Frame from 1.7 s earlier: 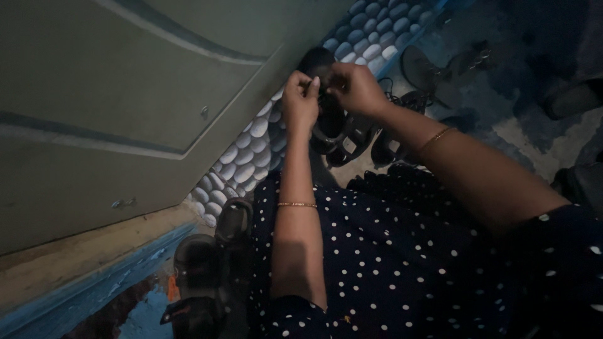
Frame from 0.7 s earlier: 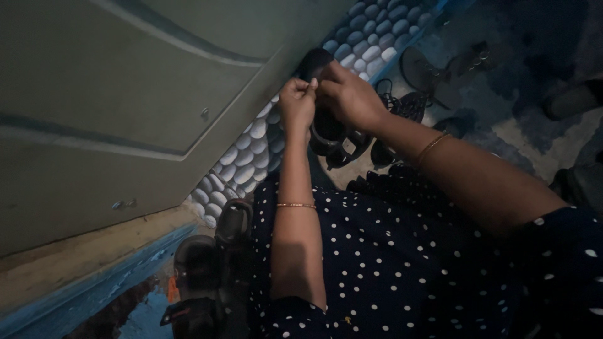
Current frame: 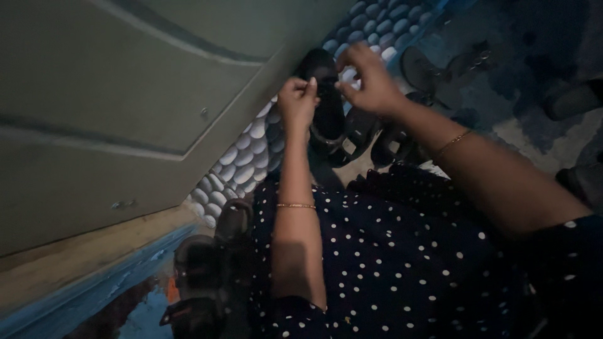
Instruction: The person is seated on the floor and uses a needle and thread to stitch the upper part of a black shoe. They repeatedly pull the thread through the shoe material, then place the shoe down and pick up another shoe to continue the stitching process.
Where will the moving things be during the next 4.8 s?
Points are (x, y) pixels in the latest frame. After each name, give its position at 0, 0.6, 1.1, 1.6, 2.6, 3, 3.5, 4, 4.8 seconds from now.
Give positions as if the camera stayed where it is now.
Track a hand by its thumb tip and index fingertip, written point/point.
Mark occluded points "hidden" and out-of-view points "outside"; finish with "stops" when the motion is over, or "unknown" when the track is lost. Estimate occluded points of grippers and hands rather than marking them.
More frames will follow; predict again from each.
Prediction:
right hand: (341, 85)/(341, 69) (340, 92)/(334, 78) (323, 110)/(325, 66) (320, 114)/(313, 71) (324, 101)/(314, 77) (334, 91)/(325, 77) (337, 106)/(322, 85) (332, 99)/(327, 91) (335, 82)/(336, 76)

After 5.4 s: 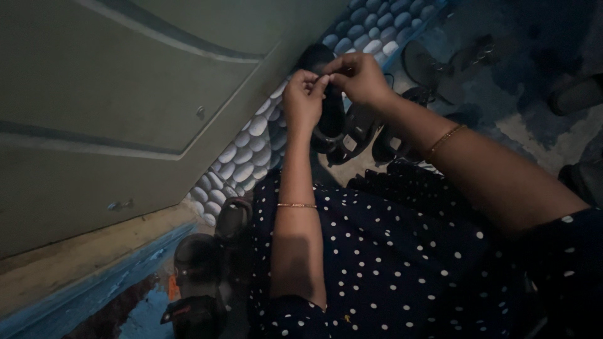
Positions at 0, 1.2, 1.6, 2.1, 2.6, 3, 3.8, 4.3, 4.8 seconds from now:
left hand: (327, 77)/(320, 81) (330, 74)/(317, 83) (333, 72)/(317, 82) (329, 80)/(318, 84) (285, 64)/(299, 70) (308, 65)/(305, 62) (321, 101)/(320, 96) (323, 101)/(320, 97) (326, 92)/(321, 91)

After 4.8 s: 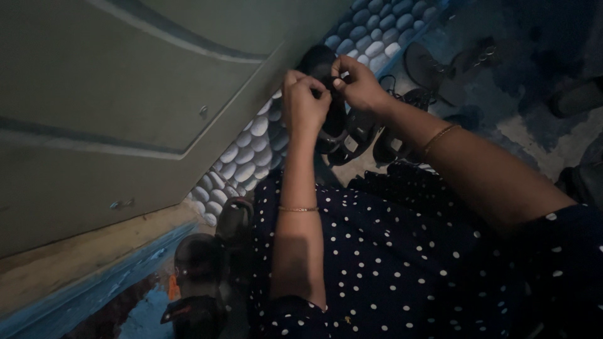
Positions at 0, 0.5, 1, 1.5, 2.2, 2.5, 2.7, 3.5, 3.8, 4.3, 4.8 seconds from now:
left hand: (327, 94)/(321, 92) (310, 80)/(314, 74) (315, 86)/(320, 80) (315, 87)/(324, 84) (316, 89)/(325, 82) (317, 92)/(325, 82) (318, 87)/(322, 81) (331, 98)/(324, 89) (332, 99)/(324, 93) (325, 94)/(316, 92) (318, 99)/(310, 98)

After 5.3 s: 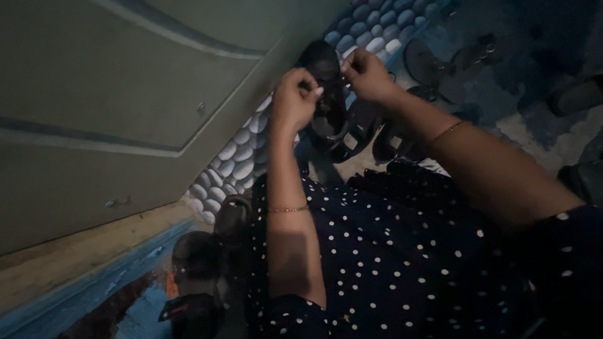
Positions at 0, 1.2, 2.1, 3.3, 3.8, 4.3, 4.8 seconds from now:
black leather shoe: (329, 94) (330, 98) (330, 94) (321, 87) (346, 69) (500, 65) (601, 141)
left hand: (321, 91)/(312, 89) (327, 78)/(318, 78) (322, 85)/(313, 89) (320, 110)/(302, 107) (332, 110)/(321, 95) (431, 128)/(427, 94) (502, 166)/(522, 131)
right hand: (343, 69)/(344, 67) (335, 81)/(338, 65) (343, 81)/(342, 63) (332, 126)/(344, 125) (360, 117)/(367, 109) (471, 116)/(487, 98) (518, 179)/(543, 167)

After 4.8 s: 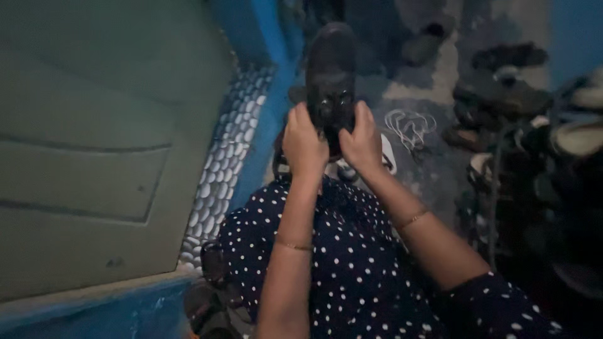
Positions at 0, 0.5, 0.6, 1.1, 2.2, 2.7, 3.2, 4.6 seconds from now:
black leather shoe: (332, 85) (393, 145) (399, 149) (401, 153) (421, 184) (411, 194) (421, 192) (421, 192)
black leather shoe: (358, 126) (358, 126) (358, 126) (358, 126) (358, 126) (358, 126) (358, 126) (312, 95)
left hand: (319, 126)/(305, 103) (378, 166)/(375, 163) (385, 173)/(379, 166) (387, 174)/(380, 167) (416, 189)/(418, 186) (425, 181)/(417, 169) (404, 140)/(398, 124) (332, 99)/(304, 105)
right hand: (346, 127)/(354, 112) (390, 182)/(401, 173) (394, 188)/(406, 177) (396, 191)/(408, 180) (418, 211)/(426, 204) (420, 208)/(428, 204) (392, 166)/(396, 159) (312, 113)/(327, 112)

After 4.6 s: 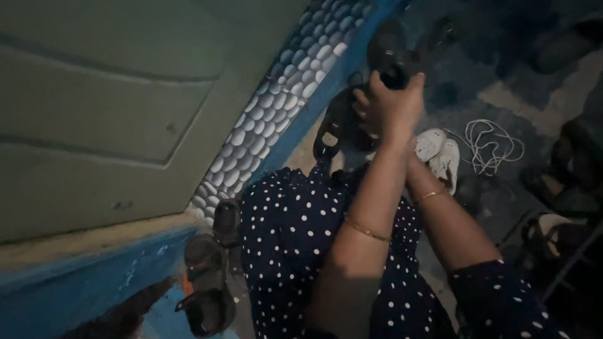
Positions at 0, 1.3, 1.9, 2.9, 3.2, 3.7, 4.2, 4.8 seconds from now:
black leather shoe: (389, 57) (283, 93) stops
black shoelace: (524, 183) (524, 183) (522, 171) (526, 150) (495, 115) (308, 120) (238, 114) (303, 44)
left hand: (420, 78)/(376, 72) (493, 114)/(490, 106) (489, 118)/(485, 114) (506, 124)/(499, 112) (425, 93)/(424, 94) (290, 117)/(297, 122) (276, 100)/(284, 107) (272, 107)/(279, 111)
right hand: (381, 83)/(400, 84) (446, 132)/(449, 129) (472, 172)/(483, 161) (499, 146)/(498, 140) (549, 84)/(558, 82) (428, 40)/(436, 27) (286, 87)/(289, 82) outside

